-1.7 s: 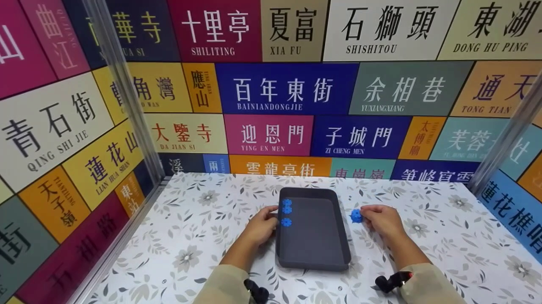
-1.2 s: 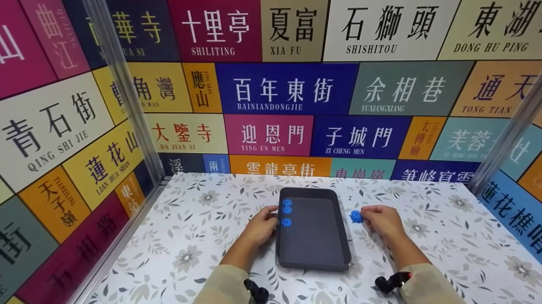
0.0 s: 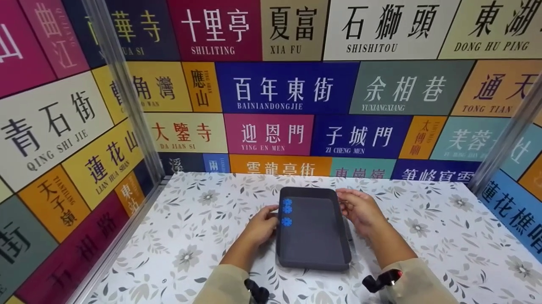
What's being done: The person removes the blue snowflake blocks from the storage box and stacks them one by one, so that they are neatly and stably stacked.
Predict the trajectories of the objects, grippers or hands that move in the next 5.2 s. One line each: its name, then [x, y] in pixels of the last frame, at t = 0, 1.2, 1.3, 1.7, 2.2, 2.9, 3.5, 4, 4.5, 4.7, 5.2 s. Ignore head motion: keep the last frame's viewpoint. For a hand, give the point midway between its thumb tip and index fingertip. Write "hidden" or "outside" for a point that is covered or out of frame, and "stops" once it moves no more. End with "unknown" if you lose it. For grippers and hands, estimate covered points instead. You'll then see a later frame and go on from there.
blue snowflake block: [287, 222] [287, 222] [287, 222] [287, 222] [287, 222] [287, 218] [286, 208] [295, 181] [329, 192] [344, 196] [358, 206]
right hand: [342, 189] [302, 180] [299, 183] [292, 199] [291, 213] [292, 215] [292, 196] [302, 176] [336, 185] [351, 189] [365, 199]

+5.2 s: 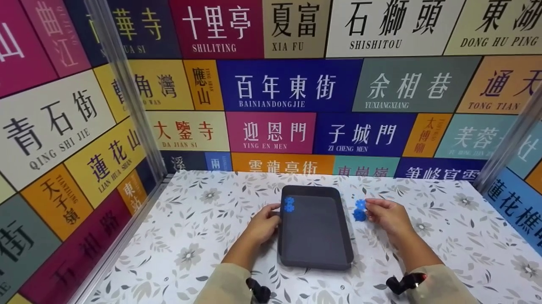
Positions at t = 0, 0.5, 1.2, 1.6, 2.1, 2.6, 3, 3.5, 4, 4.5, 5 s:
right hand: [369, 198] [369, 202] [368, 201] [369, 201] [369, 201] [368, 201] [369, 201] [371, 196] [344, 190] [306, 189] [303, 182]

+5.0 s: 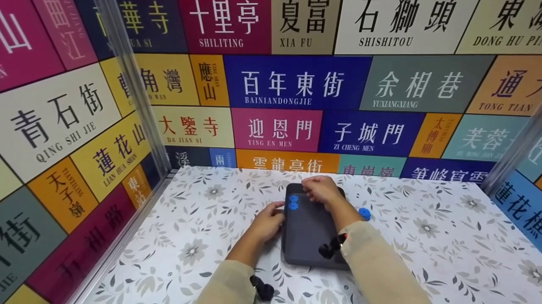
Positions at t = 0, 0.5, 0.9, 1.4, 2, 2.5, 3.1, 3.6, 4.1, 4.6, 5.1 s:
blue snowflake block: [293, 206] [293, 206] [293, 206] [293, 206] [292, 208] [292, 208] [293, 207] [294, 205] [294, 196] [315, 184] [355, 193]
right hand: [308, 180] [303, 190] [301, 197] [299, 201] [300, 202] [298, 203] [299, 203] [299, 202] [301, 188] [322, 177] [363, 186]

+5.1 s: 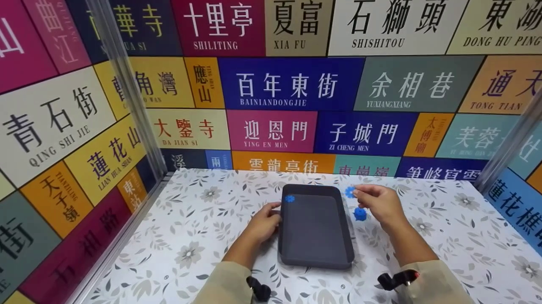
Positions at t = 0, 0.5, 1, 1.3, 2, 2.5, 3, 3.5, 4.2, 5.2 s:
blue snowflake block: [351, 193] [363, 203] [360, 207] stops
right hand: [358, 186] [370, 196] [368, 200] [368, 200] [368, 201] [369, 201] [369, 198] [341, 189] [308, 175] [302, 191]

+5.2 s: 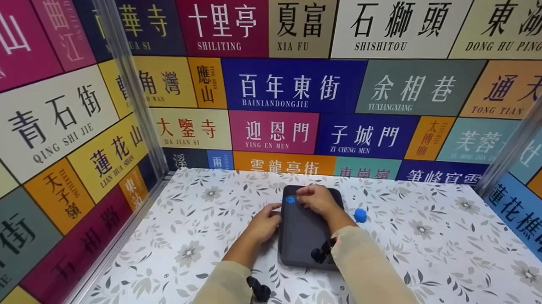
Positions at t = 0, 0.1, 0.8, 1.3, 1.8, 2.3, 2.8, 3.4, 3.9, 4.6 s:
blue snowflake block: [290, 199] [290, 199] [290, 199] [289, 200] [292, 202] [293, 201] [294, 192] [319, 192] [358, 201] [362, 209]
right hand: [302, 192] [302, 192] [300, 192] [296, 195] [297, 197] [299, 195] [302, 185] [328, 184] [366, 194] [371, 201]

